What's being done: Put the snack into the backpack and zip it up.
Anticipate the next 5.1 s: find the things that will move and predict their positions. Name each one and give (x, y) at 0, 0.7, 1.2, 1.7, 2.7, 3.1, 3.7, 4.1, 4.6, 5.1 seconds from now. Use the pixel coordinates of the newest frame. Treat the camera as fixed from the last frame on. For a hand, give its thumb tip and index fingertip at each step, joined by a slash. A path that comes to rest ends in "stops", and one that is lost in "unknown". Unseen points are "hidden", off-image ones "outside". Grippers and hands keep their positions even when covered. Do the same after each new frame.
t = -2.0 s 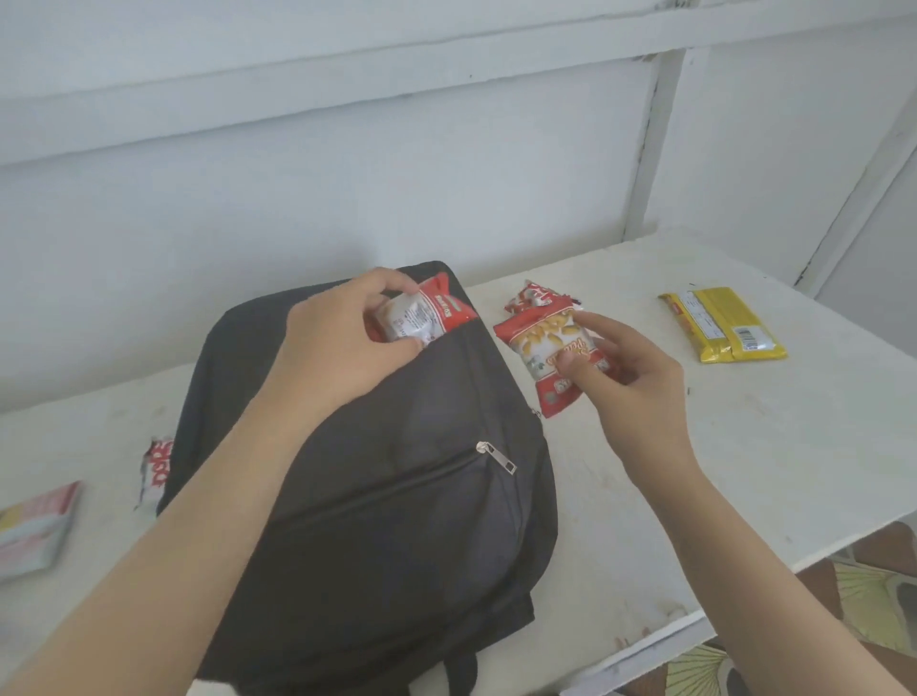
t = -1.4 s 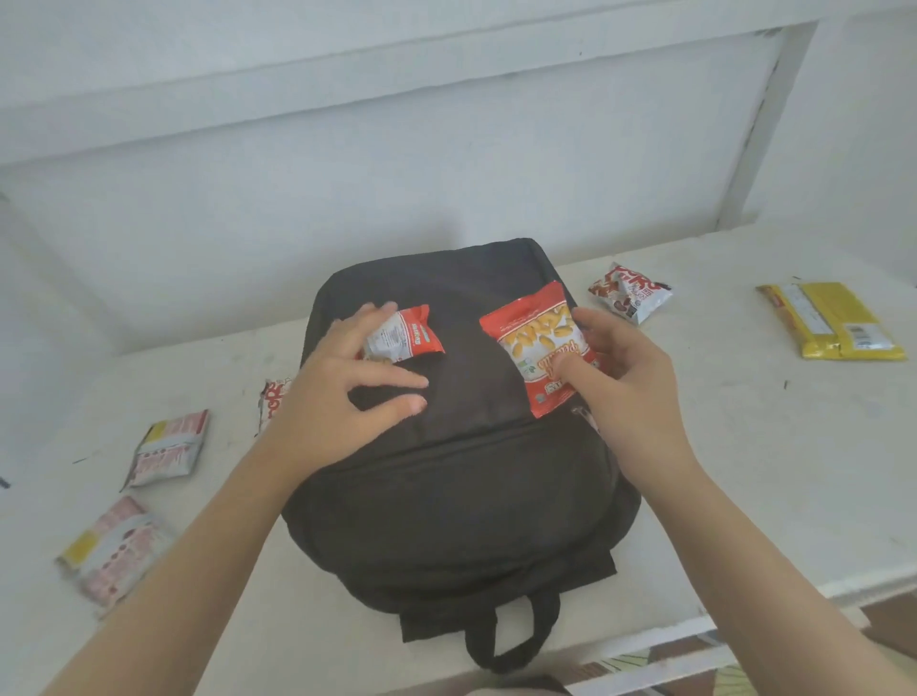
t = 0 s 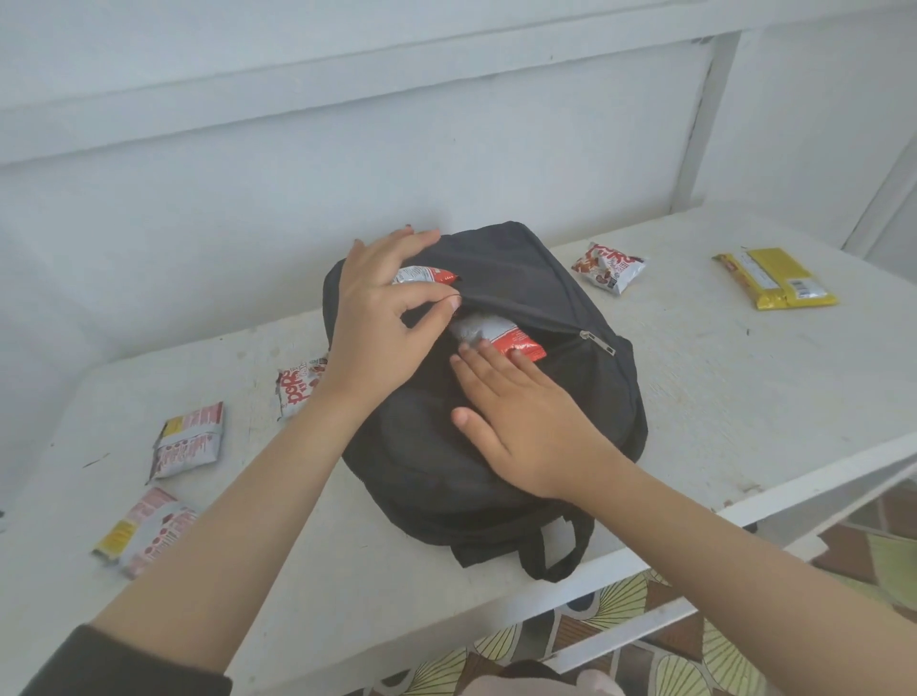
red snack packet: (423, 277) (413, 288) (406, 295) (398, 302) (466, 362) (434, 343) (448, 306) hidden hidden hidden
left hand: (452, 292)/(454, 295) (449, 268)/(453, 279) (440, 312)/(443, 313) (395, 399)/(398, 394) (432, 278)/(434, 285) (423, 269)/(425, 276) (419, 267)/(420, 271) (420, 274)/(423, 276) (432, 338)/(467, 321) (520, 320)/(517, 328)
right hand: (454, 405)/(453, 352) (462, 374)/(492, 323) (451, 412)/(470, 396) (434, 316)/(432, 286) (485, 386)/(496, 341) (454, 365)/(461, 350) (424, 347)/(416, 317) (428, 325)/(430, 294) (541, 349)/(520, 347) (613, 333)/(588, 315)

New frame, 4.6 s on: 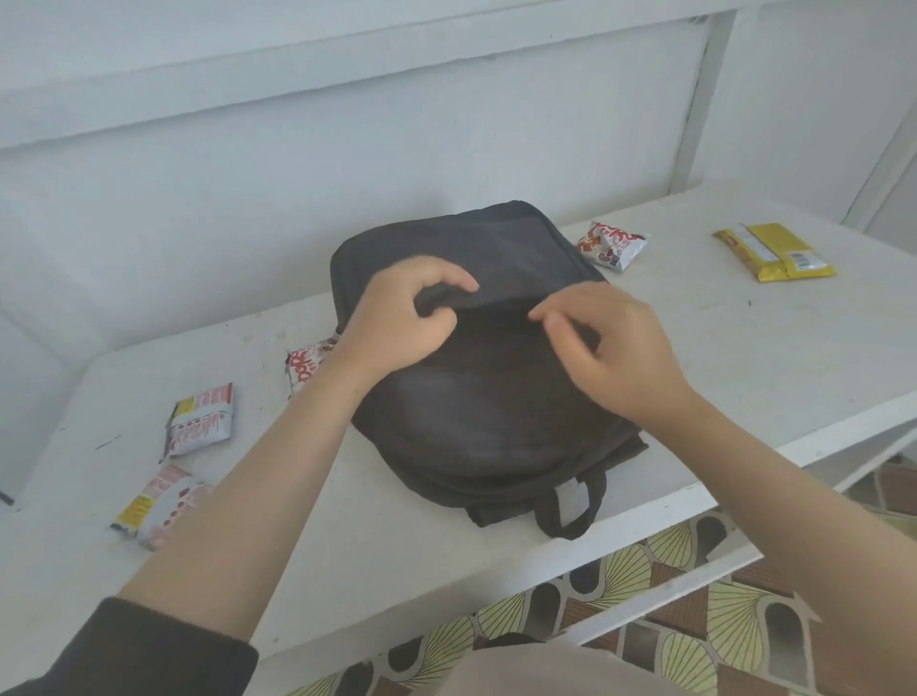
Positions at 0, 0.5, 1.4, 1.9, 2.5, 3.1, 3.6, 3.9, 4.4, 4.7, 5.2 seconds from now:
black backpack: (487, 359) (487, 359) (487, 359) (487, 359) (487, 359) (482, 361) (498, 362) (498, 361) (503, 363) (502, 356) (506, 353)
yellow snack packet: (774, 251) (774, 251) (779, 247) (704, 210) (544, 230) (543, 276) (500, 343) (497, 366) (457, 341) (450, 339) (442, 332)
white and red snack packet: (610, 245) (610, 245) (628, 246) (601, 185) (411, 263) (414, 253) (409, 249) (410, 252) (413, 248) stops
left hand: (444, 305)/(479, 286) (528, 290)/(525, 298) (639, 258)/(623, 234) (613, 199)/(609, 146) (434, 277)/(394, 213) (445, 295)/(443, 290) (434, 258)/(434, 250) (434, 260)/(434, 243) (432, 271)/(434, 252) (429, 269)/(429, 255) (433, 278)/(439, 262)
right hand: (554, 309)/(532, 310) (621, 298)/(595, 284) (762, 270)/(802, 268) (710, 234)/(724, 215) (555, 266)/(564, 231) (548, 320)/(566, 274) (532, 399)/(528, 353) (541, 400)/(527, 367) (482, 361)/(485, 362) (492, 372)/(456, 348) (460, 361)/(458, 335)

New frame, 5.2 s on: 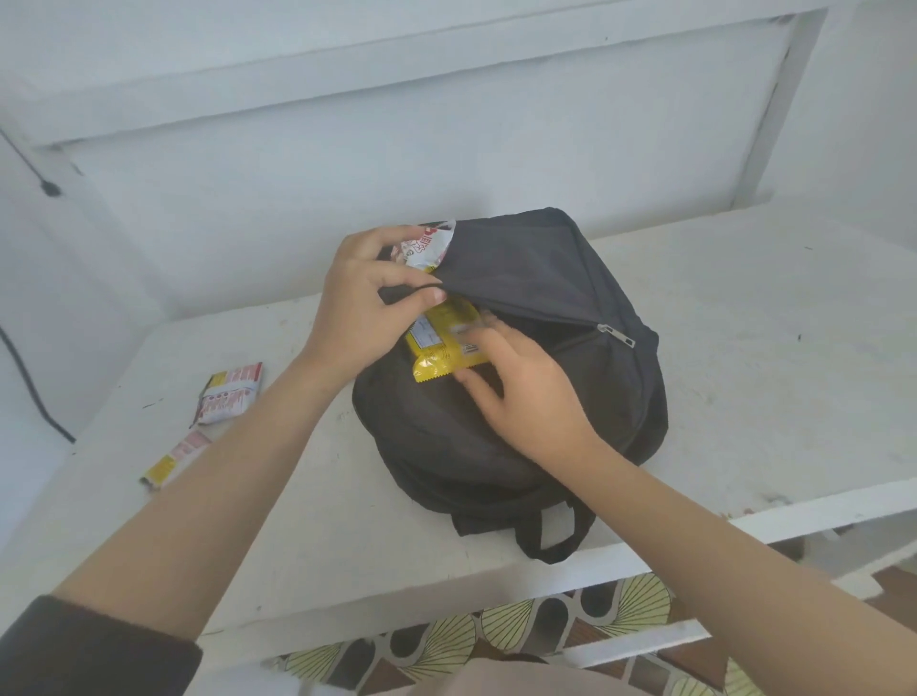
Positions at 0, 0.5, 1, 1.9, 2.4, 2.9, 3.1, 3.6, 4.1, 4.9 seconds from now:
black backpack: (509, 366) (510, 366) (505, 364) (498, 366) (498, 366) (491, 366) (492, 367) (484, 377) (476, 375) (471, 373)
yellow snack packet: (446, 339) (452, 318) (443, 310) hidden hidden hidden (466, 327) stops
white and red snack packet: (423, 247) (424, 244) (420, 242) (421, 256) (468, 240) (570, 323) (522, 355) (521, 322) (538, 315) (518, 307)
left hand: (440, 285)/(445, 269) (439, 297)/(445, 289) (439, 288)/(448, 276) (428, 369)/(436, 348) (470, 357)/(475, 334) (517, 292)/(517, 294) (524, 246)/(525, 249) (523, 252)/(529, 253) (525, 257)/(533, 261) (520, 266)/(526, 269)
right hand: (460, 369)/(462, 342) (430, 360)/(411, 321) (431, 361)/(429, 318) (455, 281)/(443, 233) (494, 257)/(496, 230) (588, 353)/(600, 322) (538, 378)/(554, 353) (504, 364)/(504, 346) (486, 352)/(528, 303) (489, 358)/(504, 325)

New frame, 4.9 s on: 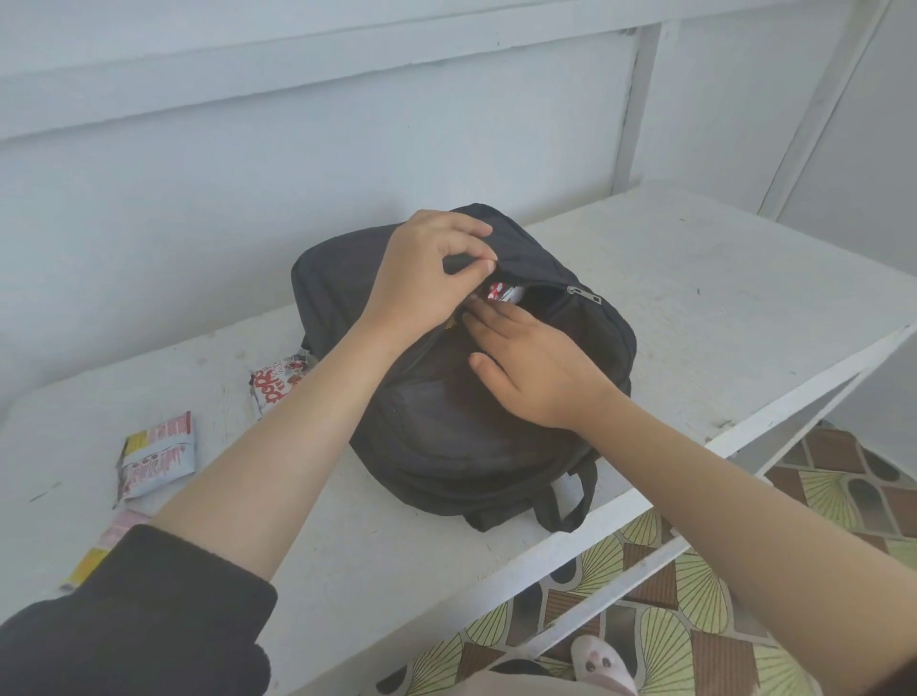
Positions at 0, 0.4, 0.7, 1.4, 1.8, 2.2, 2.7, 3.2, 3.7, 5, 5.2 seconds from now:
white and red snack packet: (281, 382) (281, 382) (281, 382) (261, 392) (246, 400) (288, 294) (468, 292) (507, 281) (510, 364) (497, 312) (497, 312)
white and red snack packet: (105, 548) (105, 548) (105, 548) (145, 554) (125, 546) (207, 386) (381, 297) (367, 276) (391, 289) (368, 283) (368, 283)
left hand: (488, 255)/(494, 257) (489, 256)/(496, 258) (478, 299)/(488, 281) (180, 507)/(129, 477) (177, 555)/(142, 496) (264, 405)/(219, 337) (412, 328)/(387, 256) (464, 351)/(454, 329) (439, 280)/(441, 283) (432, 331)/(429, 318) (411, 375)/(405, 357)
right hand: (474, 349)/(472, 317) (478, 335)/(480, 305) (494, 370)/(486, 359) (282, 385)/(276, 369) (269, 374)/(285, 395) (307, 279)/(317, 292) (507, 287)/(491, 282) (547, 294)/(535, 271) (546, 369)/(535, 358) (460, 397)/(459, 345) (463, 335)/(451, 319)

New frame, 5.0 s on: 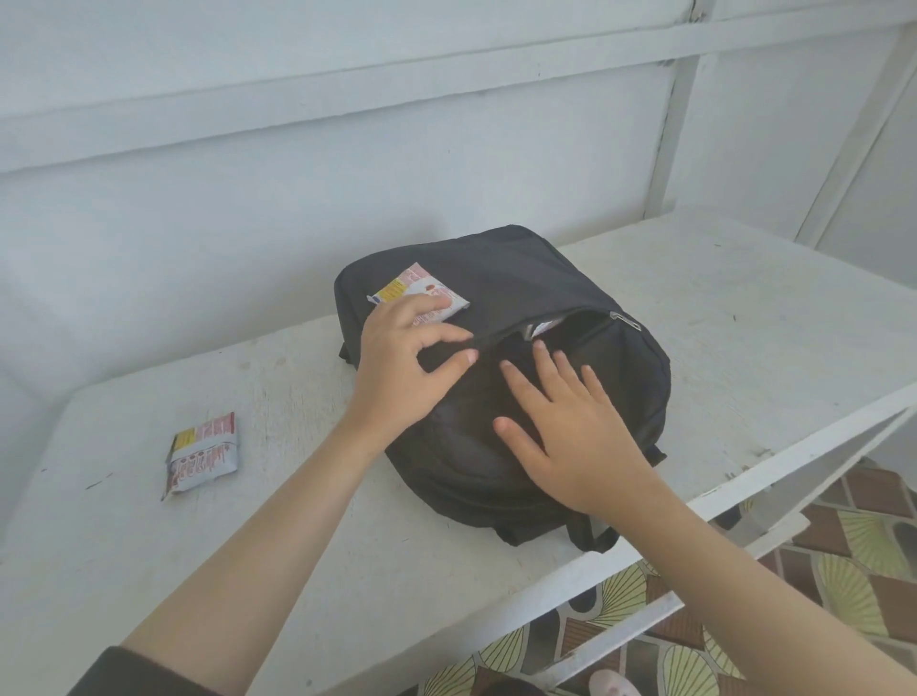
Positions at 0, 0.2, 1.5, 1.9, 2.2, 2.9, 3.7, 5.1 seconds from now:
white and red snack packet: (418, 293) (418, 293) (506, 398) (460, 356) (460, 347) (461, 343) hidden hidden
white and red snack packet: (202, 452) (202, 452) (202, 452) (202, 452) (202, 452) (202, 452) (196, 452) (515, 358)
left hand: (472, 346)/(470, 333) (450, 387)/(445, 370) (441, 314)/(446, 314) (441, 316)/(445, 321) (441, 319)/(442, 320) (436, 328)/(443, 327) (169, 574)/(145, 559) (455, 353)/(459, 321)
right hand: (499, 411)/(497, 361) (505, 351)/(493, 335) (528, 421)/(525, 398) (475, 369)/(463, 353) (457, 373)/(461, 343) (432, 386)/(416, 343) (221, 482)/(200, 436) (546, 377)/(544, 369)

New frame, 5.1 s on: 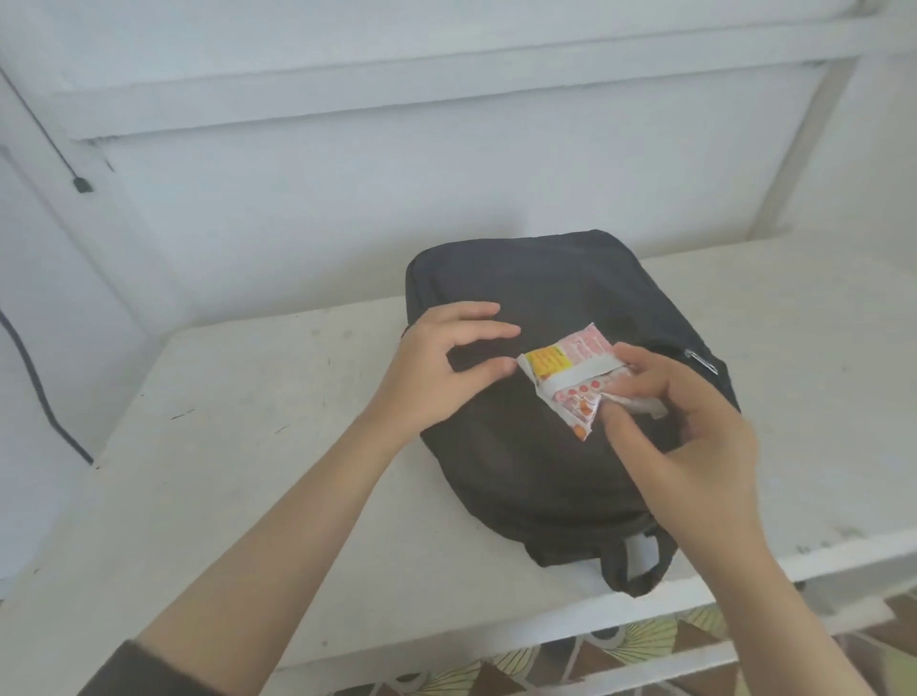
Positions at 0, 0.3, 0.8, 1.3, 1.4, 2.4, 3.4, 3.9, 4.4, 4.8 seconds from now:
black backpack: (559, 395) (563, 391) (573, 396) (572, 391) (570, 391) (563, 393) (560, 388) (560, 388) (579, 378) (590, 377)
white and red snack packet: (577, 377) (610, 399) (568, 334) (576, 343) (573, 339) (557, 337) (564, 376) stops
left hand: (515, 359)/(525, 328) (529, 308)/(532, 299) (536, 271)/(540, 260) (538, 283)/(542, 272) (538, 284)/(542, 273) (529, 308)/(533, 300) (535, 350)/(558, 344) (525, 362)/(557, 355) (686, 364)/(681, 390) (678, 365)/(686, 381)
right hand: (608, 406)/(607, 395) (628, 423)/(640, 416) (584, 357)/(588, 354) (567, 379)/(546, 349) (556, 381)/(535, 342) (551, 388)/(545, 336) (597, 411)/(578, 393) (706, 374)/(709, 349) (694, 374)/(698, 366) (734, 380)/(697, 368)

